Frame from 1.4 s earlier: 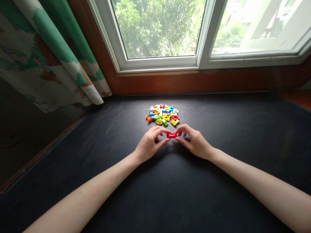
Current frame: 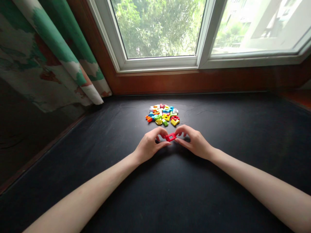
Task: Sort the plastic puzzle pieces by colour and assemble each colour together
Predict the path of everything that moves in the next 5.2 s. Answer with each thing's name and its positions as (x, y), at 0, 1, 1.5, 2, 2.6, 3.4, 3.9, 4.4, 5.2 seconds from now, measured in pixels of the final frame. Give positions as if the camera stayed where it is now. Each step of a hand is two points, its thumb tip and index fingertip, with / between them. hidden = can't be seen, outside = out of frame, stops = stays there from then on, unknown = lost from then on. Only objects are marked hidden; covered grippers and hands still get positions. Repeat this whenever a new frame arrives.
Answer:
red plastic puzzle piece: (171, 137) (171, 139) (172, 139) (171, 138) (174, 138) (174, 143) (168, 138) (148, 128) (154, 132)
left hand: (171, 142)/(167, 138) (170, 144)/(167, 137) (168, 144)/(172, 132) (170, 143)/(170, 136) (170, 143)/(172, 134) (170, 145)/(171, 142) (166, 140)/(164, 137) (147, 130)/(145, 128) (154, 137)/(150, 131)
right hand: (176, 139)/(176, 136) (176, 139)/(176, 138) (177, 138)/(176, 137) (175, 140)/(175, 141) (177, 139)/(175, 140) (176, 139)/(176, 143) (175, 142)/(173, 139) stops

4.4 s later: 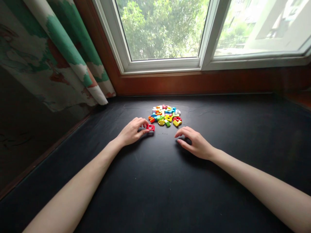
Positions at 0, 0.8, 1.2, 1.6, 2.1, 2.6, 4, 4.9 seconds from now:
red plastic puzzle piece: (151, 128) (155, 133) stops
orange plastic puzzle piece: (151, 120) (151, 120) (151, 120) (151, 120) (151, 121) (150, 123) (175, 139) (176, 137)
left hand: (150, 130)/(148, 128) (156, 138)/(153, 131) (156, 134)/(154, 131) (151, 126)/(152, 122) (150, 126)/(153, 123) (150, 126)/(150, 120) (171, 134)/(172, 132) (172, 141)/(173, 136)

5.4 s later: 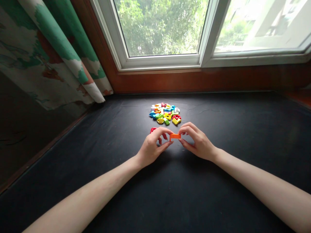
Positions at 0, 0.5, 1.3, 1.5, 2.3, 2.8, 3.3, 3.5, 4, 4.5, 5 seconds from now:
orange plastic puzzle piece: (175, 136) (175, 138) (174, 141) (174, 142) (175, 141) stops
right hand: (181, 139)/(179, 136) (176, 144)/(180, 141) (175, 147)/(175, 139) (175, 147)/(174, 139) (175, 148)/(178, 139) (176, 145)/(178, 142) (177, 142)/(177, 135) (177, 142)/(178, 137) (178, 141)/(179, 136) (177, 142)/(179, 138) (176, 145)/(180, 140)

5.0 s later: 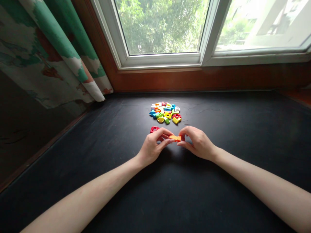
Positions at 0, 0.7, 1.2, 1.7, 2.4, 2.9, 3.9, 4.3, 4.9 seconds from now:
orange plastic puzzle piece: (175, 138) (176, 137) (177, 138) (177, 137) (174, 136) (154, 120) (173, 135) (177, 131) (173, 131)
left hand: (175, 139)/(173, 138) (175, 139)/(173, 137) (176, 141)/(175, 140) (176, 141)/(175, 138) (172, 137)/(171, 137) (152, 121)/(152, 121) (170, 136)/(169, 135) (172, 143)/(179, 135) (172, 143)/(177, 138)
right hand: (177, 144)/(180, 139) (179, 142)/(181, 138) (182, 140)/(182, 141) (181, 139)/(180, 137) (179, 140)/(178, 133) (180, 139)/(176, 133) (176, 137)/(175, 135) (178, 133)/(179, 130) (179, 133)/(176, 131)

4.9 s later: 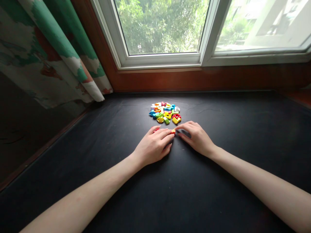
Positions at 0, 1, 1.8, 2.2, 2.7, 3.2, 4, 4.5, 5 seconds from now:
yellow plastic puzzle piece: (176, 120) (176, 120) (179, 125) (182, 124) (173, 137) stops
left hand: (171, 143)/(176, 138) (156, 127)/(160, 122) (155, 135)/(161, 125) (155, 134)/(161, 124) (173, 145)/(172, 133) (171, 141)/(172, 135) (171, 142)/(170, 137) (171, 144)/(172, 137) (171, 144)/(170, 136)
right hand: (179, 133)/(175, 131) (183, 130)/(177, 119) (184, 129)/(178, 122) (184, 126)/(183, 128) (177, 140)/(178, 138) (176, 142)/(175, 138) stops

